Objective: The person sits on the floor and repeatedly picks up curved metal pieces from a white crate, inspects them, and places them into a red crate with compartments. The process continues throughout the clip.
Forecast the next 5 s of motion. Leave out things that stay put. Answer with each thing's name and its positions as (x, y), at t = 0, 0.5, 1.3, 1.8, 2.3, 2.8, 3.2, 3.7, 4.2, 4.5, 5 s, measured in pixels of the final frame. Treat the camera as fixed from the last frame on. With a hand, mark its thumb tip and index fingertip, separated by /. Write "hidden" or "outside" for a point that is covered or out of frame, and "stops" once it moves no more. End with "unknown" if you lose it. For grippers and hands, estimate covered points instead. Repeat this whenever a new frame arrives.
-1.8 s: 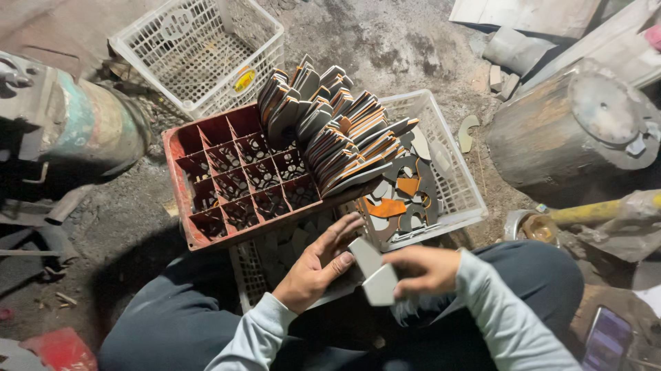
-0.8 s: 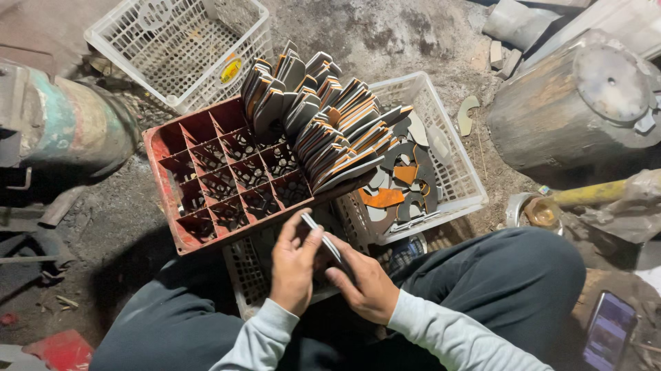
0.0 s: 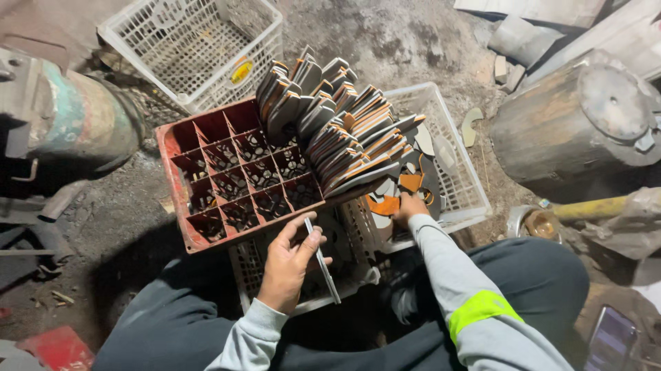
gray curved metal pieces: (323, 263) (288, 254) (342, 274) (323, 241) (314, 255) (317, 266) (319, 245) (273, 143) (285, 108) (279, 110) (284, 116)
orange and brown curved piece: (385, 206) (421, 182) (365, 261) (336, 245) (322, 255) (325, 266) (324, 253) (273, 139) (285, 103) (280, 105) (285, 108)
left hand: (317, 230)/(316, 212) (274, 217)/(268, 211) (328, 240)/(333, 237) (315, 231)/(312, 212) (289, 223)/(297, 210) (289, 224)/(300, 215) (315, 233)/(293, 205) (260, 167)/(256, 131) (271, 130)/(277, 105) (275, 131)/(265, 104) (286, 141)/(266, 103)
right hand: (395, 206)/(402, 192) (431, 165)/(440, 162) (361, 251)/(359, 236) (347, 259)/(332, 234) (337, 287)/(323, 247) (335, 314)/(322, 257) (344, 300)/(326, 250) (359, 257)/(372, 206) (367, 238)/(378, 222) (368, 254)/(370, 234) (396, 192)/(397, 186)

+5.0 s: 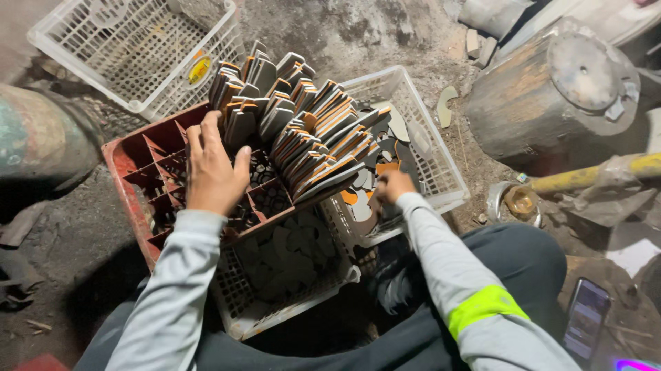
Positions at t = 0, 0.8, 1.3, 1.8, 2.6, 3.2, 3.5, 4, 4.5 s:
gray curved metal pieces: hidden (381, 172) (377, 243) (326, 247) (315, 262) (317, 273) (318, 269) (315, 263) (324, 291)
orange and brown curved piece: hidden hidden hidden hidden hidden (390, 150) (392, 156) (463, 135) (321, 262)
left hand: (247, 149)/(218, 111) (296, 262)/(289, 242) (341, 266)/(337, 237) (327, 261)/(324, 236) (301, 246)/(303, 225) (310, 247)/(313, 232) (312, 246)/(312, 235) (288, 238)/(290, 236) (286, 243)/(297, 236)
right hand: (379, 183)/(380, 177) (375, 177)/(379, 171) (408, 254)/(391, 222) (387, 239)/(376, 220) (331, 299)/(321, 259) (375, 158)/(395, 148) (375, 170)/(397, 157) (471, 156)/(472, 153) (341, 276)/(326, 260)

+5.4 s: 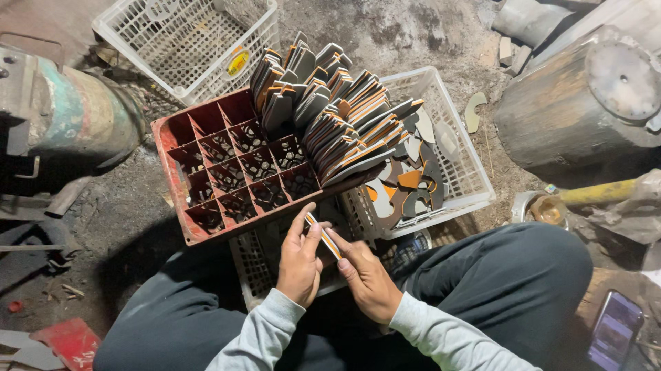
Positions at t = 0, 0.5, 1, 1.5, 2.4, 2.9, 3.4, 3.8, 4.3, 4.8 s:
gray curved metal pieces: (322, 237) (326, 244) (330, 250) (333, 241) (289, 101) (284, 117) (276, 113) stops
orange and brown curved piece: (327, 237) (332, 243) (335, 250) (337, 248) (291, 98) (286, 113) (278, 106) (278, 106) hidden hidden
left hand: (313, 223)/(314, 205) (308, 217)/(314, 201) (318, 221)/(322, 200) (329, 226)/(317, 196) (270, 121)/(278, 96) (271, 140)/(268, 107) (263, 134)/(252, 110) (289, 168)/(276, 151) (317, 238)/(310, 225) (317, 245)/(308, 228)
right hand: (340, 262)/(332, 229) (344, 281)/(332, 235) (343, 304)/(332, 234) (339, 297)/(333, 235) (356, 247)/(373, 216) (357, 249)/(366, 232) (383, 220)/(394, 213) (398, 167)/(398, 165) (368, 161)/(374, 158) (380, 186)/(384, 184)

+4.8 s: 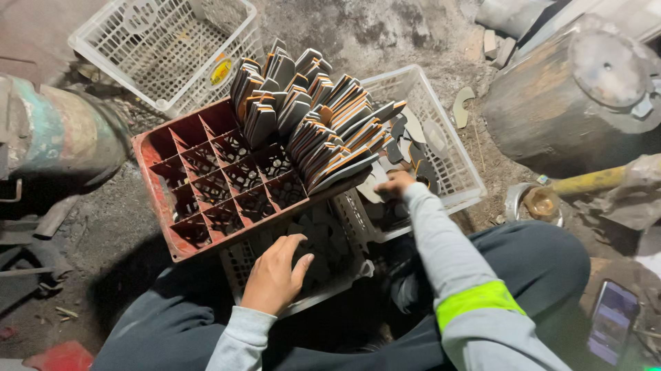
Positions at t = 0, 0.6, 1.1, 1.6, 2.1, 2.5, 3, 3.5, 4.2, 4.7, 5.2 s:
gray curved metal piece: (374, 183) (390, 279) (350, 256) (361, 267) (353, 257) (361, 295) (359, 284) (341, 266) (335, 272) (330, 304) (329, 316)
gray curved metal piece: hidden (402, 283) (408, 242) (376, 262) (364, 295) (347, 366) (365, 253) (345, 267) (339, 273) (332, 304) (331, 315)
left hand: (311, 256)/(301, 240) (371, 287)/(390, 246) (351, 274)/(347, 241) (366, 280)/(366, 270) (342, 260)/(360, 277) (348, 287)/(352, 332) (355, 277)/(359, 265) (339, 256)/(330, 234) (318, 250)/(321, 225) (309, 265)/(323, 226) (309, 283)/(337, 247)
right hand: (373, 188)/(378, 185) (401, 270)/(399, 270) (422, 220)/(428, 234) (377, 232)/(368, 253) (381, 264)/(363, 252) outside/(354, 317) (380, 269)/(376, 265) (354, 298)/(346, 259) (348, 319)/(338, 261) (406, 183)/(412, 179) (394, 207)/(420, 183)

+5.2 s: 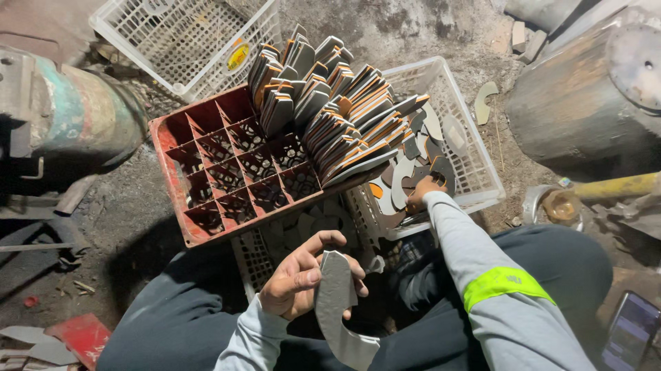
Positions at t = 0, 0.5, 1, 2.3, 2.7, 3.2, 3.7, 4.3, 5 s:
gray curved metal piece: (333, 307) (332, 304) (338, 283) (327, 254) (320, 249) (324, 259) (320, 267) (322, 251) (271, 107)
gray curved metal piece: (335, 307) (334, 305) (339, 286) (329, 255) (323, 250) (329, 259) (322, 268) (324, 252) (273, 107)
orange and brown curved piece: (417, 185) (417, 174) (466, 120) (336, 258) (324, 250) (326, 263) (318, 270) (325, 250) (275, 104)
left hand: (314, 273)/(344, 239) (310, 265)/(340, 234) (328, 254)/(335, 235) (323, 244)/(320, 226) (313, 238)/(311, 216) (309, 238)/(315, 211) (299, 252)/(319, 223) (319, 252)/(324, 241) (263, 118)/(262, 95)
right hand: (405, 201)/(433, 178) (418, 181)/(441, 177) (494, 138)/(495, 125) (353, 274)/(337, 246) (349, 277)/(336, 245) (342, 306)/(330, 256) (336, 325)/(320, 276) (335, 301)/(332, 260) (349, 274)/(354, 242)

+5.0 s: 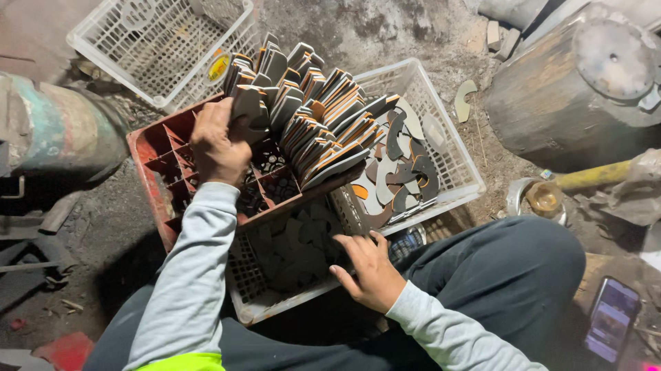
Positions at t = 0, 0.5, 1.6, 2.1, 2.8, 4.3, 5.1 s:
gray curved metal piece: hidden hidden hidden hidden hidden (381, 175) (399, 219)
left hand: (240, 122)/(237, 100) (241, 141)/(240, 114) (293, 250)/(290, 234) (303, 259)/(296, 237) (303, 263)/(296, 242) (306, 261)/(300, 240) (331, 269)/(328, 233)
right hand: (334, 270)/(336, 238) (337, 269)/(339, 248) (380, 182)/(398, 170) (370, 191)/(355, 188) (382, 189)/(373, 188) (378, 154)/(384, 156) (398, 218)/(385, 192)

